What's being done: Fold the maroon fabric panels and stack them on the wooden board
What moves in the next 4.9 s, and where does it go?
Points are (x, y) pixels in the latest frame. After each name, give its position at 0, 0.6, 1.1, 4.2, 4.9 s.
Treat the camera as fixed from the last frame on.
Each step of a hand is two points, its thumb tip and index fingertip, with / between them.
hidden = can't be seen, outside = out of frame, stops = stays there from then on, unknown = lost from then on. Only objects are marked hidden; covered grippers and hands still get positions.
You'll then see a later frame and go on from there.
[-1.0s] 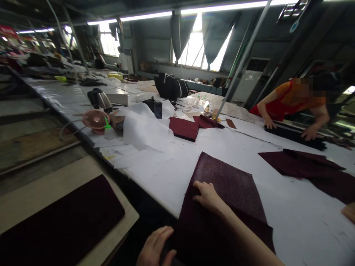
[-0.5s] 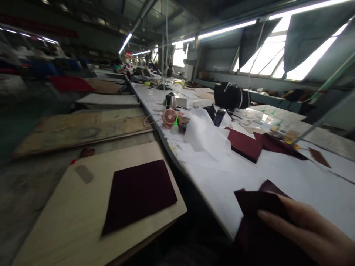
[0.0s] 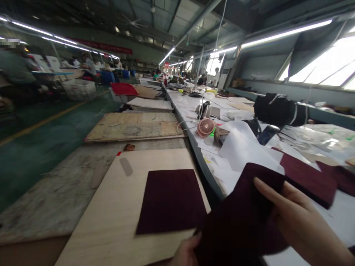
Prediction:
maroon fabric panel: (240, 220) (178, 194) (173, 199) (233, 213) (233, 213)
left hand: (194, 221)/(205, 224) (156, 196)/(159, 194) (151, 193)/(147, 200) (276, 257)/(274, 250) outside
right hand: (253, 182)/(254, 177) (205, 199)/(206, 197) (200, 205)/(201, 210) outside outside

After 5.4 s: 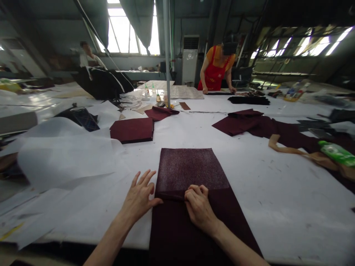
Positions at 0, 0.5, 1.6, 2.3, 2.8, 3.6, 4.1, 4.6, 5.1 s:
maroon fabric panel: (200, 231) (198, 231) (193, 221) (195, 220) (195, 220) (202, 226) (202, 230) (203, 232) (205, 231)
left hand: (162, 200)/(156, 194) (183, 201)/(182, 197) (160, 196)/(162, 192) (156, 201)/(162, 196) (157, 201)/(162, 196) (162, 207)/(169, 194) (167, 208)/(175, 193) (177, 208)/(186, 192) (187, 207)/(195, 192)
right hand: (189, 199)/(186, 203) (207, 197)/(208, 192) (178, 193)/(172, 193) (181, 196)/(170, 195) (180, 197)/(170, 195) (182, 197)/(172, 194) (196, 197)/(187, 193) (206, 196)/(197, 192) (216, 195)/(207, 191)

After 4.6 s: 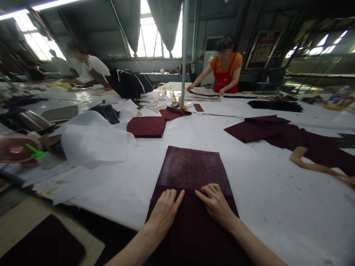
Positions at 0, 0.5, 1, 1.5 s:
left hand: (172, 202)/(183, 189) (182, 203)/(192, 191) (192, 205)/(203, 194) (205, 206)/(214, 195)
right hand: (202, 197)/(193, 192) (213, 199)/(204, 193) (223, 201)/(215, 195) (229, 203)/(221, 196)

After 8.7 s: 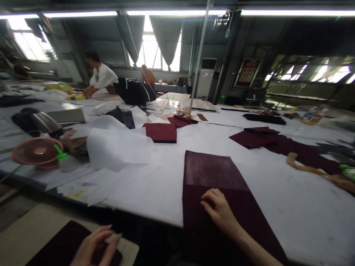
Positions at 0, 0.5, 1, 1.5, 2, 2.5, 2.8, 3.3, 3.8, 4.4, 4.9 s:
maroon fabric panel: (227, 225) (225, 209) (224, 192) (224, 193) (232, 223) (225, 215) (226, 213) (225, 213) (222, 195) (228, 199) (227, 205)
left hand: (135, 222)/(131, 218) (202, 195)/(201, 185) (204, 199)/(198, 189) (203, 196)/(200, 191) (201, 195)/(198, 187) (195, 189)/(194, 184) (189, 186)/(192, 186) (189, 189)/(192, 187) (191, 190)/(193, 188) (191, 191)/(197, 183) (191, 195)/(197, 186)
right hand: (204, 203)/(203, 203) (205, 189)/(204, 187) (208, 193)/(206, 193) (208, 192)/(205, 187) (256, 190)/(257, 186) (203, 185)/(200, 186) (204, 186)/(198, 186) (205, 188)/(197, 186) (207, 187)/(198, 186) (204, 189)/(201, 190) (212, 189)/(208, 189)

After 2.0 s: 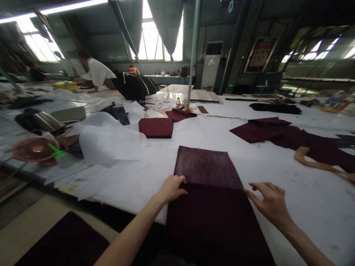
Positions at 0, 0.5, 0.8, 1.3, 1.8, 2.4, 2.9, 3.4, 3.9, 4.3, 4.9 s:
maroon fabric panel: (215, 223) (209, 215) (209, 213) (209, 213) (208, 194) (214, 198) (213, 204) (218, 206) (220, 221) stops
left hand: (186, 192)/(185, 184) (180, 187)/(180, 181) (174, 183)/(178, 183) (174, 186)/(178, 184) (176, 187)/(179, 185) (176, 188)/(183, 180) (177, 192)/(184, 183) (176, 196)/(189, 185) (184, 195)/(195, 185) (191, 195)/(200, 185) (203, 196)/(212, 187)
right hand: (246, 190)/(249, 185) (189, 183)/(186, 183) (190, 184)/(184, 183) (190, 186)/(183, 183) (192, 185)/(183, 183) (190, 187)/(186, 187) (198, 186)/(194, 186) (208, 188)/(205, 190) (218, 190)/(212, 189) (217, 190)/(211, 188) (229, 191)/(221, 187)

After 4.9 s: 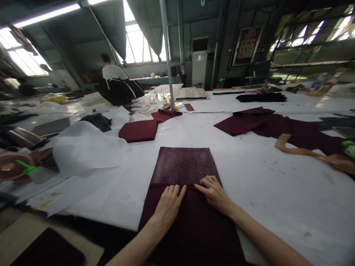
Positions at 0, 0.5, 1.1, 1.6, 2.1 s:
maroon fabric panel: (189, 223) (188, 223) (184, 207) (186, 227) (185, 225)
left hand: (175, 197)/(186, 186) (187, 197)/(194, 186) (202, 198)/(203, 186) (201, 197)/(208, 186) (204, 196)/(210, 187)
right hand: (201, 189)/(193, 186) (210, 190)/(202, 187) (217, 191)/(205, 186) (218, 192)/(209, 187) (233, 189)/(223, 183)

